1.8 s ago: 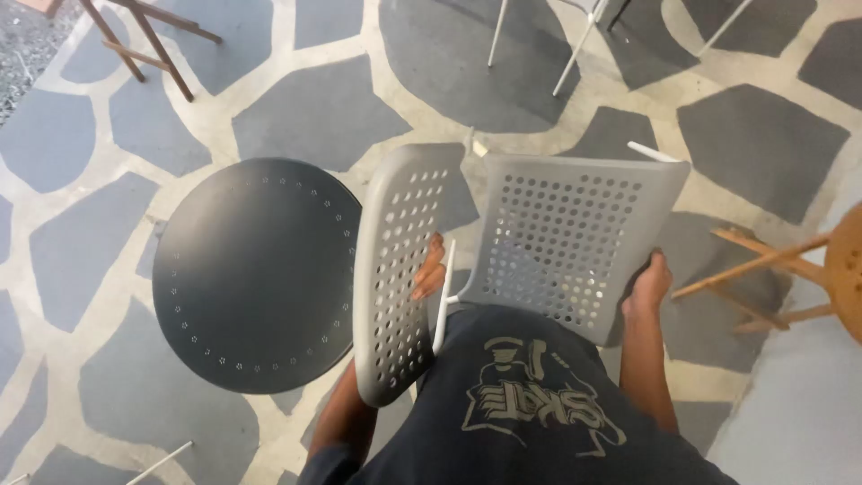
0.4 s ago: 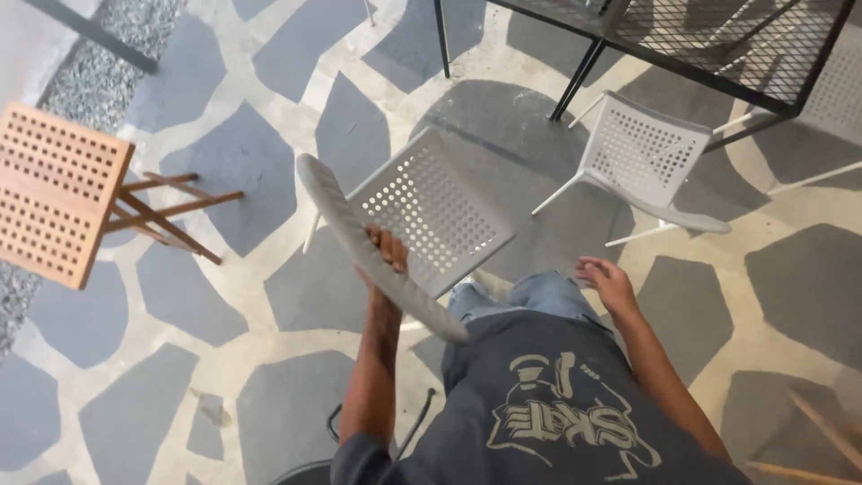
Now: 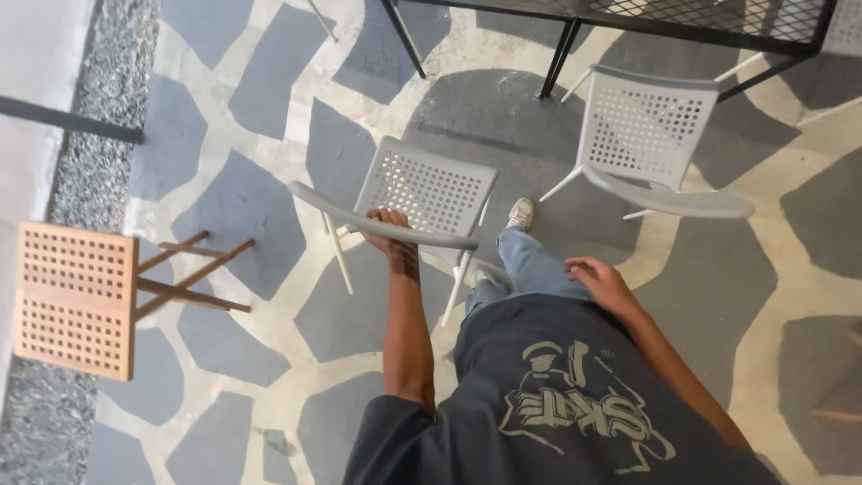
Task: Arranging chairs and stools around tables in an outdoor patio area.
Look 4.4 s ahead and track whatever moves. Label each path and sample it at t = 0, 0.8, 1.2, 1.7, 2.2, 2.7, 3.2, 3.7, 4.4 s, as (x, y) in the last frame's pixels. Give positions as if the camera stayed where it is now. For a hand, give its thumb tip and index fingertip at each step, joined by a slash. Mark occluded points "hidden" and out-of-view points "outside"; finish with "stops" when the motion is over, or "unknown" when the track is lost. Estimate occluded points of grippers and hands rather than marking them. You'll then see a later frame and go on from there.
grey perforated plastic chair: (415, 205) (456, 62) (452, 70) (450, 113) (457, 114) stops
left hand: (372, 216)/(376, 222) (419, 74)/(428, 70) (425, 86)/(439, 82) (368, 161)/(389, 164) (410, 156)/(400, 169) (396, 147)/(392, 158) (394, 139)/(393, 150) (404, 133)/(406, 125) (685, 207)/(681, 212)
right hand: (574, 270)/(567, 262) (584, 157)/(581, 160) (564, 137)/(561, 140) (482, 153)/(506, 149) (501, 145)/(518, 143) (491, 163)/(507, 166) (489, 160)/(508, 160) (477, 216)/(484, 216) (618, 305)/(622, 298)

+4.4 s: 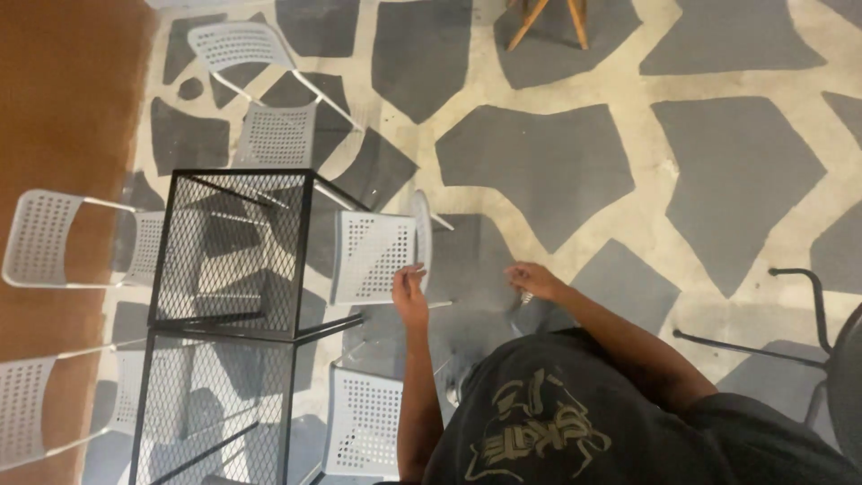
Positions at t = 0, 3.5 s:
right hand: (511, 278)/(505, 271) outside

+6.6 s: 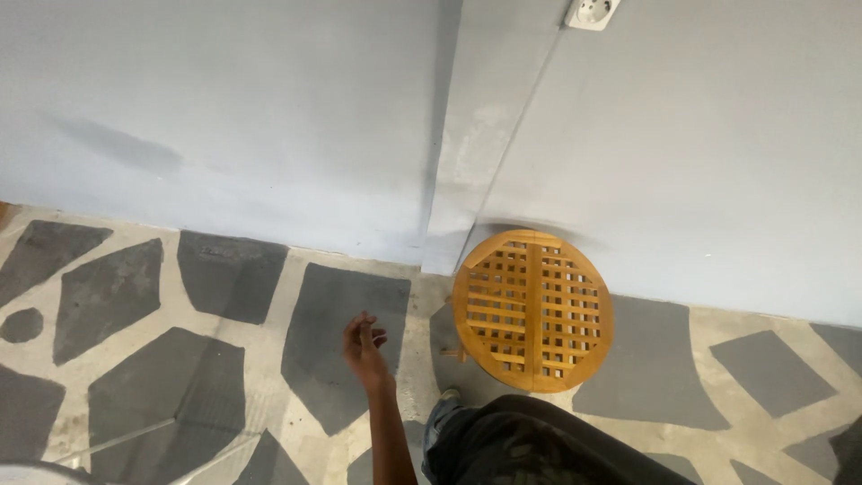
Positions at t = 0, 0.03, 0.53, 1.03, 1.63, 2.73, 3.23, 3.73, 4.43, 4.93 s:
left hand: (364, 325)/(368, 317) (365, 323)/(369, 316) (368, 310)/(375, 304) (369, 322)/(372, 313) (415, 299)/(421, 294) outside outside outside outside outside

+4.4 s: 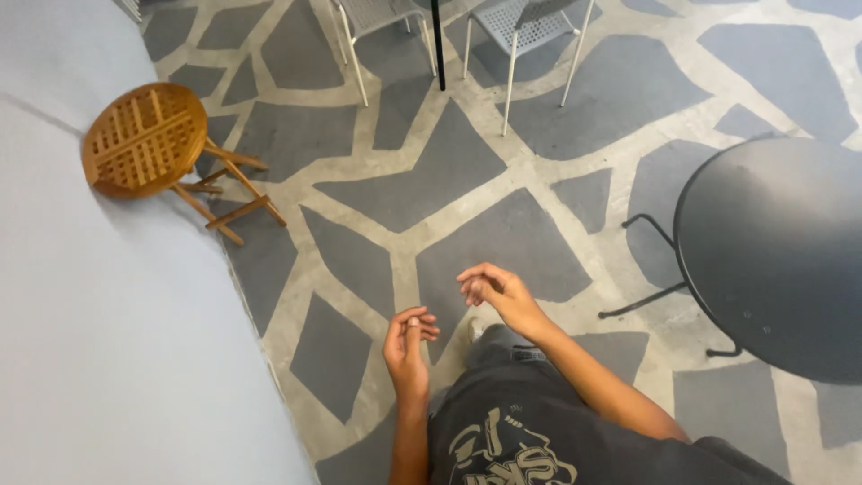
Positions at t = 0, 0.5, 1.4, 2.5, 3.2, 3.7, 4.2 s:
left hand: (412, 319)/(424, 312) (349, 172)/(358, 169) (151, 21)/(157, 19) outside outside outside outside
right hand: (471, 283)/(458, 280) (382, 149)/(377, 148) outside outside outside outside outside

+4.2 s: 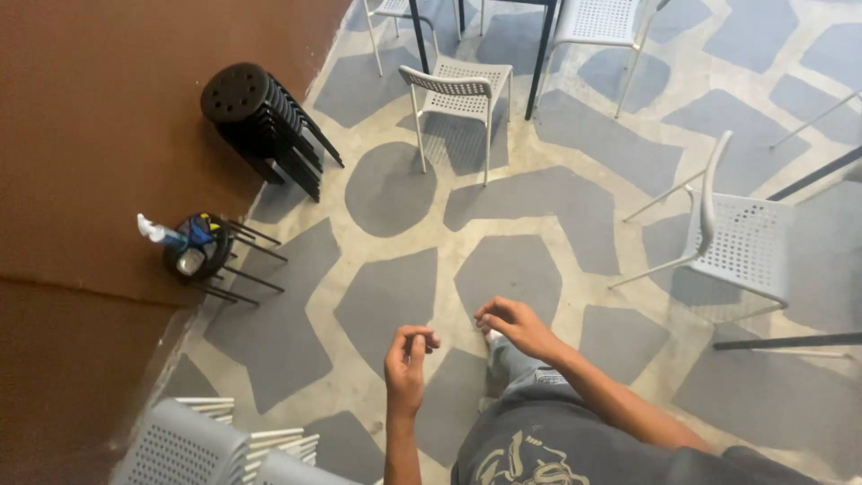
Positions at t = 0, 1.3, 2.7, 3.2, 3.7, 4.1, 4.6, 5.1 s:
black round stool with holes: (237, 94) (237, 94) (225, 84) outside outside (270, 113) (356, 188) (492, 305)
left hand: (418, 335)/(429, 332) (162, 85)/(159, 78) (183, 73)/(184, 75) unknown
right hand: (481, 316)/(477, 318) (221, 58)/(226, 69) (241, 46)/(256, 52) outside outside (269, 131)/(284, 134) (347, 231)/(350, 238) (458, 388)/(459, 393)

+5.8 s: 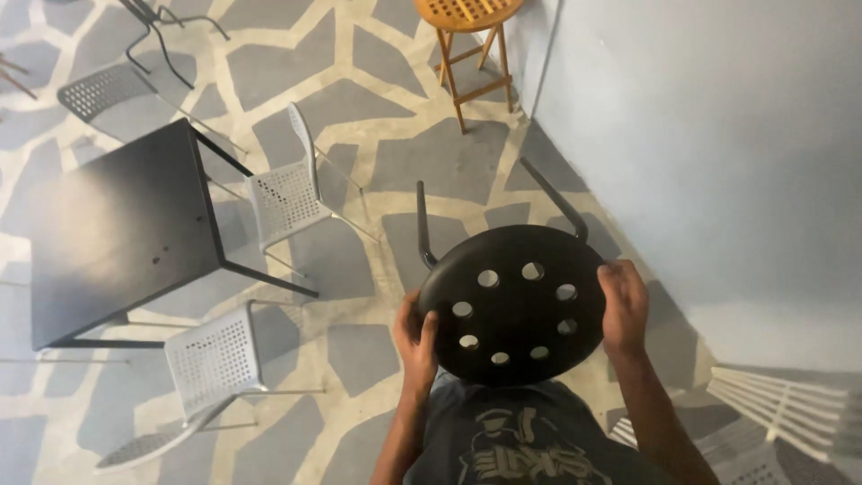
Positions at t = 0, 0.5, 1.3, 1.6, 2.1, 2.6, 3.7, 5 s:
black round stool with holes: (515, 307) (520, 100) outside (508, 24) (496, 56) (496, 72) (481, 57) hidden
left hand: (433, 309)/(432, 289) (473, 138)/(472, 129) (480, 11)/(473, 15) (487, 58)/(477, 65) (480, 85)/(473, 91) (478, 98)/(473, 105) (447, 112)/(440, 107) (584, 408)/(569, 400)
right hand: (602, 266)/(597, 272) (605, 113)/(613, 110) outside (545, 44)/(550, 43) (528, 69)/(531, 68) (527, 78)/(529, 77) (490, 98)/(492, 102) (564, 377)/(562, 388)

